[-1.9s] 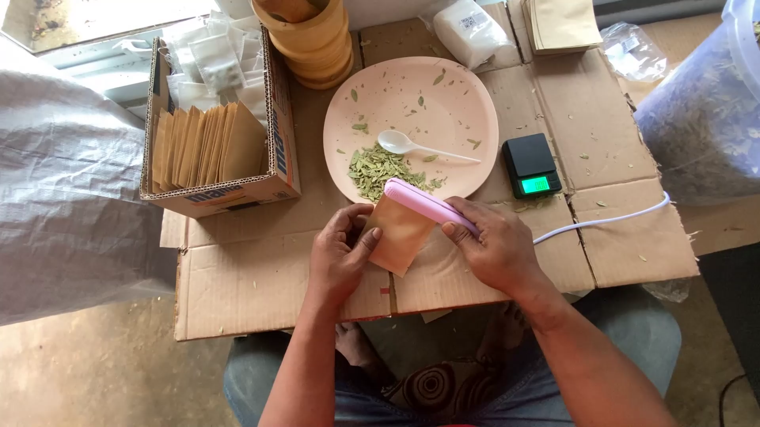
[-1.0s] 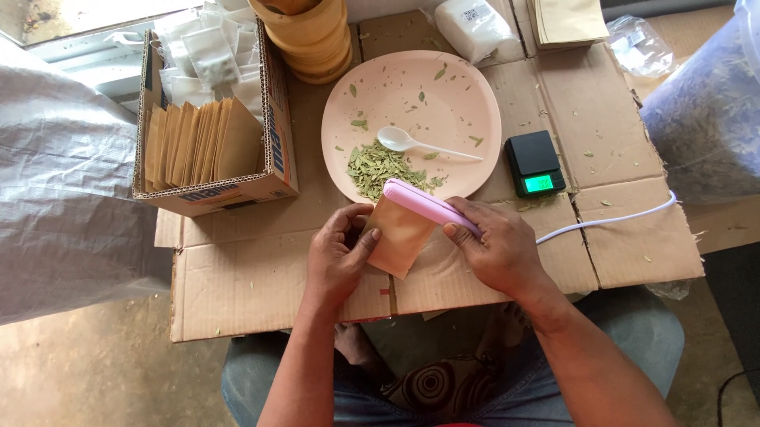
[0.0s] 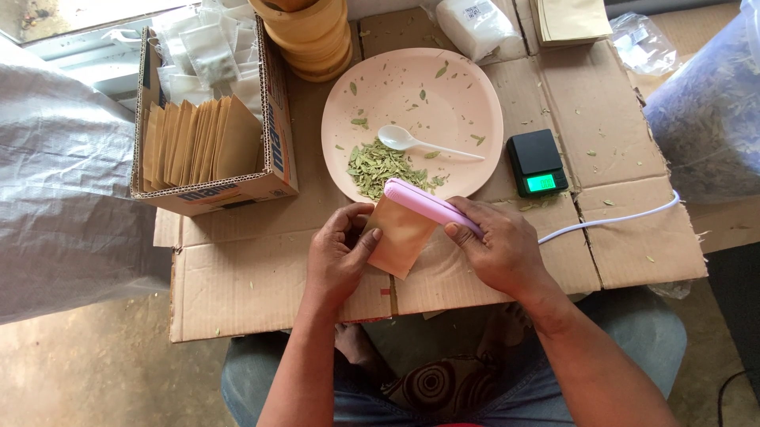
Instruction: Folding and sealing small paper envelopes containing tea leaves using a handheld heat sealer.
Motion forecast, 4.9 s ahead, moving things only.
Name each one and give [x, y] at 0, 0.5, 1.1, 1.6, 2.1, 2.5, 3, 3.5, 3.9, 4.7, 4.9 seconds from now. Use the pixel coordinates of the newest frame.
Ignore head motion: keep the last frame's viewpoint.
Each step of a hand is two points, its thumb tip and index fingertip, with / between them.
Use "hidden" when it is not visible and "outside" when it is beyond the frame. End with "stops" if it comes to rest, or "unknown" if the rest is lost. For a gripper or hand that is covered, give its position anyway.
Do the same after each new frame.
brown paper envelope: [398, 236] [397, 237] [398, 237] [398, 237] [398, 237] [398, 237] [399, 237] [399, 237] [398, 238] [389, 223] [382, 219]
pink handheld heat sealer: [443, 211] [442, 211] [442, 211] [442, 211] [442, 210] [442, 210] [443, 210] [443, 211] [442, 212] [579, 115] [577, 117]
left hand: [375, 232]/[370, 208] [375, 234]/[369, 209] [377, 233]/[371, 208] [379, 232]/[375, 209] [377, 233]/[374, 208] [380, 233]/[375, 209] [379, 233]/[375, 208] [380, 233]/[376, 208] [380, 235]/[376, 209] [367, 227]/[361, 207] [360, 225]/[352, 203]
right hand: [451, 221]/[451, 202] [452, 221]/[452, 202] [450, 223]/[452, 203] [451, 222]/[451, 203] [450, 223]/[452, 203] [451, 223]/[451, 203] [452, 222]/[452, 203] [451, 221]/[452, 201] [451, 224]/[451, 204] [580, 132]/[601, 119] [575, 132]/[608, 105]

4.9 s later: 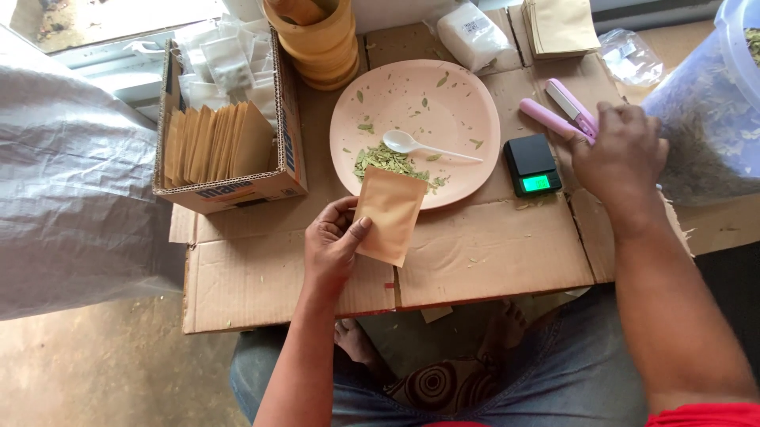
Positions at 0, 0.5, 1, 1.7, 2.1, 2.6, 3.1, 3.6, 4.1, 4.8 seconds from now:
brown paper envelope: [388, 215] [377, 197] [393, 218] [400, 203] [244, 86] [232, 103] [240, 121] [258, 128] [267, 128] hidden
left hand: [368, 220]/[360, 200] [360, 209]/[349, 192] [366, 194]/[345, 164] [372, 193]/[386, 164] [200, 107]/[188, 77] [208, 130]/[197, 110] [220, 145]/[208, 128] [241, 153]/[228, 147] [234, 154]/[234, 129] [258, 134]/[261, 127]
right hand: [568, 136]/[599, 112] [405, 221]/[405, 206] [411, 224]/[404, 217] [428, 185]/[415, 169] [431, 203]/[427, 180] [418, 230]/[409, 217] stops

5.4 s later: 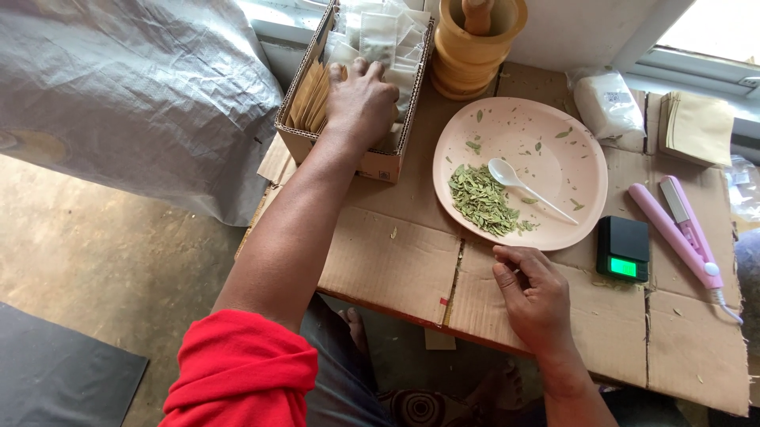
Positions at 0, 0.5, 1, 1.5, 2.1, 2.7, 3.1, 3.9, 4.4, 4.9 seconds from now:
white drawstring tea bag: hidden hidden hidden hidden hidden hidden hidden [413, 30] [426, 24] [534, 253]
left hand: [383, 114]/[391, 108] [378, 117]/[382, 119] [393, 132]/[395, 112] [393, 66]/[395, 57] [401, 84]/[397, 66] [401, 77]/[398, 64] [396, 53]/[402, 62] [395, 12]/[410, 12] [423, 5]/outside [533, 243]/[538, 211]
right hand: [496, 265]/[496, 248] [498, 265]/[497, 249] [498, 265]/[497, 249] [500, 264]/[498, 249] [499, 261]/[498, 248] [500, 263]/[499, 249] [501, 262]/[498, 250] [501, 260]/[498, 248] [508, 261]/[506, 249] [539, 265]/[547, 254]

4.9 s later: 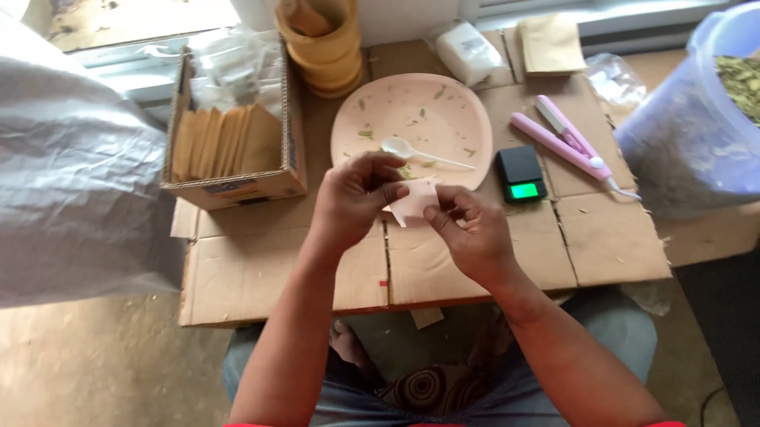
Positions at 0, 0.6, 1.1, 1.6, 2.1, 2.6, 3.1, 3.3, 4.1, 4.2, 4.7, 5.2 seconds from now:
white drawstring tea bag: [413, 200] [429, 203] [516, 121] [504, 130] [503, 139] stops
left hand: [410, 192]/[401, 161] [415, 201]/[398, 168] [400, 224]/[398, 208] [401, 226]/[401, 211] stops
right hand: [423, 209]/[426, 196] [432, 205]/[432, 200] [523, 129]/[528, 114] [512, 137]/[520, 121] [539, 127]/[549, 113] [558, 144]/[559, 135] [559, 143]/[558, 136] [558, 145]/[557, 137] [558, 144]/[556, 138] [558, 145]/[558, 136] [501, 113]/[494, 114] [496, 115]/[493, 119]

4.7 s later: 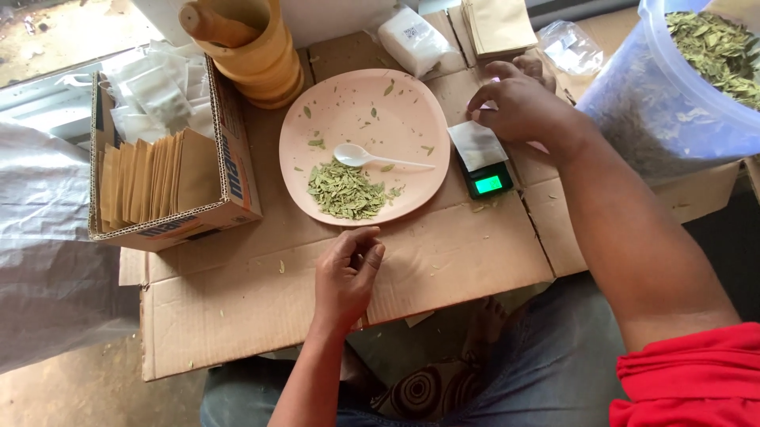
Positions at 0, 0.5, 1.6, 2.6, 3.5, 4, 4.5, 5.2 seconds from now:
white drawstring tea bag: [477, 145] [478, 146] [356, 224] [353, 235] [344, 234] [318, 224] stops
white plastic spoon: [372, 159] [372, 159] [372, 159] [372, 159] [372, 159] [366, 156] [386, 152] [380, 164]
left hand: [381, 248]/[378, 234] [380, 246]/[379, 232] [352, 222]/[345, 218] [359, 228]/[348, 217] [338, 222]/[338, 218] [306, 214]/[304, 210] stops
right hand: [472, 117]/[467, 118] [468, 119]/[467, 122] [363, 205]/[368, 214] [351, 225]/[362, 222] [351, 230]/[349, 231] [384, 160]/[380, 150] [405, 138]/[401, 141] [396, 155]/[390, 155]

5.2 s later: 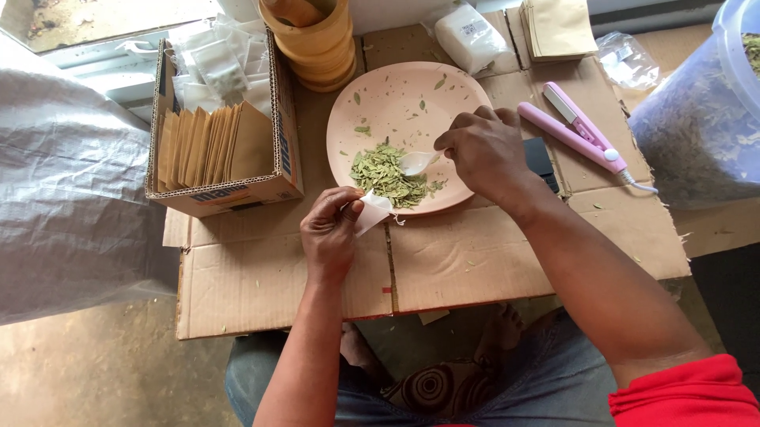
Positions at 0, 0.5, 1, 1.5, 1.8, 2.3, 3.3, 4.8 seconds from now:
white plastic spoon: [430, 158] [426, 158] [432, 156] [456, 165] [435, 167] [439, 158] [437, 154] [372, 183]
right hand: [448, 151]/[441, 151] [445, 154]/[439, 150] [450, 151]/[443, 149] [476, 151]/[468, 155] [457, 155]/[447, 157] [460, 150]/[453, 151] [458, 146]/[448, 145] [402, 152]/[400, 175]

